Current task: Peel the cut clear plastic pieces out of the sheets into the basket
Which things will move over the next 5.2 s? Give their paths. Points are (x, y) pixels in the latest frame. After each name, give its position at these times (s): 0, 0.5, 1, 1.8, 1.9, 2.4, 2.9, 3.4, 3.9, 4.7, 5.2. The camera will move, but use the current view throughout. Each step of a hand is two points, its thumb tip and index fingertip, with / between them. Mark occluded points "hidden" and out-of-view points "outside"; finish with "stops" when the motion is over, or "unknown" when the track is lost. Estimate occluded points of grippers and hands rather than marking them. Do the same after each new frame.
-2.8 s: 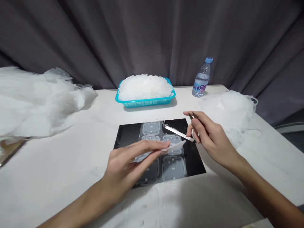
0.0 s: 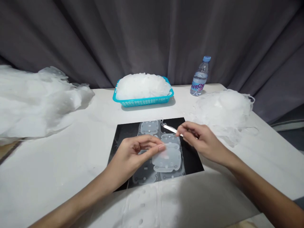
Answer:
clear plastic cut piece: (167, 158) (168, 160) (168, 161) (166, 153) (165, 152) (165, 151) (166, 155) (162, 158) (165, 166) (153, 149) (155, 157)
pink thread snips: (191, 134) (184, 143) (183, 144) (180, 155) (180, 154) (182, 158) (182, 156) (179, 158) (186, 153) (180, 142) (181, 146)
left hand: (166, 147)/(165, 150) (168, 147)/(168, 152) (168, 148)/(167, 153) (164, 145)/(163, 149) (164, 145)/(163, 149) (165, 149)/(169, 155) (163, 153)/(166, 157) (160, 157)/(165, 160) (162, 161)/(166, 165) (160, 157)/(161, 144) (161, 163)/(155, 157)
right hand: (179, 132)/(178, 140) (169, 145)/(172, 150) (169, 149)/(171, 149) (173, 147)/(168, 144) (173, 146)/(168, 143) (175, 150)/(167, 153) (172, 156)/(171, 155) (174, 156)/(164, 158) (173, 160)/(177, 158) (170, 148)/(165, 142) (167, 155)/(166, 141)

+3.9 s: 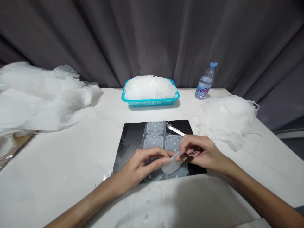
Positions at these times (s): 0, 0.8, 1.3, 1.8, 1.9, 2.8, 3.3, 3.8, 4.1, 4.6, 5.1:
clear plastic cut piece: (171, 164) (160, 147) (163, 155) (162, 153) (163, 153) (166, 148) (163, 150) (160, 154) (159, 157) (157, 156) (142, 128)
pink thread snips: (191, 153) (187, 143) (188, 146) (191, 149) (190, 150) (187, 146) (185, 145) (185, 150) (185, 138) (189, 122) (183, 121)
left hand: (168, 160)/(172, 163) (167, 155)/(167, 143) (168, 161)/(162, 155) (162, 156)/(166, 156) (165, 159)/(165, 154) (157, 152)/(159, 152) (157, 152)/(159, 153) (158, 154)/(160, 153) (157, 157)/(156, 156) (158, 158)/(158, 157) (143, 129)/(143, 127)
right hand: (179, 159)/(183, 157) (177, 147)/(172, 142) (174, 154)/(173, 140) (176, 157)/(176, 145) (176, 153)/(177, 144) (176, 148)/(175, 146) (174, 150)/(174, 142) (172, 154)/(173, 151) (180, 135)/(172, 133) (189, 125)/(187, 116) (186, 125)/(182, 123)

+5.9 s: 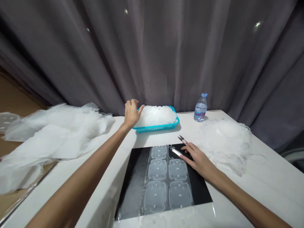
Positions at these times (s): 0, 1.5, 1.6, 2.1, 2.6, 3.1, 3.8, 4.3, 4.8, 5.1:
flat silver craft knife: (178, 153) (172, 168) (168, 170) (150, 174) (152, 172) (150, 173) (151, 174) (153, 174) (159, 170) (160, 170)
left hand: (145, 104)/(142, 99) (162, 175)/(163, 158) (162, 173)/(163, 158) (161, 170)/(163, 155) (162, 172)/(163, 154) stops
right hand: (182, 155)/(181, 152) (189, 153)/(181, 162) (187, 154)/(177, 163) (165, 164)/(165, 164) (166, 164)/(166, 164) (165, 165)/(165, 165) (165, 166)/(164, 165) (165, 164)/(164, 166) stops

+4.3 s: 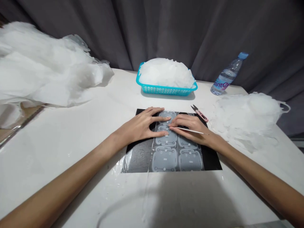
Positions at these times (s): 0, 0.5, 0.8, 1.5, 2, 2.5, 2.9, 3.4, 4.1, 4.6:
flat silver craft knife: (188, 130) (194, 128) (191, 130) (187, 137) (192, 133) (207, 130) (210, 115) (199, 122) (186, 130) (184, 126)
clear plastic cut piece: (166, 118) (166, 118) (166, 118) (166, 118) (164, 120) (167, 116) (165, 120) (165, 122) (161, 122) (166, 128)
left hand: (167, 135)/(170, 118) (167, 134)/(169, 118) (167, 134)/(169, 118) (168, 125)/(157, 117) (172, 128)/(163, 131) (166, 113)/(170, 123) (169, 118)/(171, 117) (168, 121)/(168, 117) (172, 124)/(169, 120) (178, 134)/(172, 128)
right hand: (173, 128)/(171, 130) (178, 127)/(177, 130) (176, 128)/(173, 129) (170, 126)/(167, 123) (175, 119)/(172, 119) (180, 122)/(173, 122) (194, 101)/(180, 103) (174, 127)/(173, 126) (173, 123)/(172, 123) (177, 120)/(175, 120)

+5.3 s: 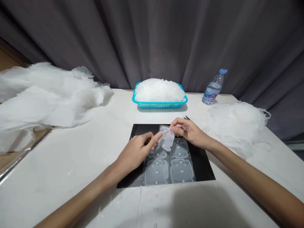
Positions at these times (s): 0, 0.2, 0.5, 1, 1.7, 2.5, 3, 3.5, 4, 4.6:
flat silver craft knife: (186, 127) (189, 128) (189, 124) (168, 157) (175, 136) (185, 150) (188, 154) (177, 144) (202, 145) (185, 161)
clear plastic cut piece: (165, 138) (166, 141) (171, 142) (167, 135) (170, 130) (170, 134) (169, 135) (152, 133) stops
left hand: (162, 134)/(153, 145) (163, 134)/(161, 140) (158, 130)/(158, 133) (161, 133)/(163, 137) (161, 133)/(160, 140) (161, 137)/(165, 142) (161, 140)/(165, 143) (149, 126)/(147, 120) (158, 169)/(166, 153) (159, 170)/(164, 148)
right hand: (169, 129)/(172, 131) (172, 133)/(174, 134) (176, 131)/(178, 135) (163, 146)/(161, 136) (170, 128)/(170, 131) (174, 133)/(174, 136) (174, 139)/(174, 140) (170, 135)/(172, 137) (179, 145)/(180, 151) (167, 162)/(165, 162)

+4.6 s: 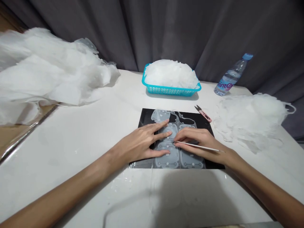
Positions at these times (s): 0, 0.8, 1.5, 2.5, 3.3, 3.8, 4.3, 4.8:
flat silver craft knife: (198, 146) (197, 151) (206, 150) (205, 151) (202, 153) (197, 152) (196, 152) (198, 156)
right hand: (179, 146)/(176, 146) (178, 149)/(172, 150) (185, 148)/(180, 149) (185, 147)/(180, 149) (184, 149)/(179, 150) (178, 149)/(175, 149) (177, 148)/(174, 149) (177, 147)/(173, 147)

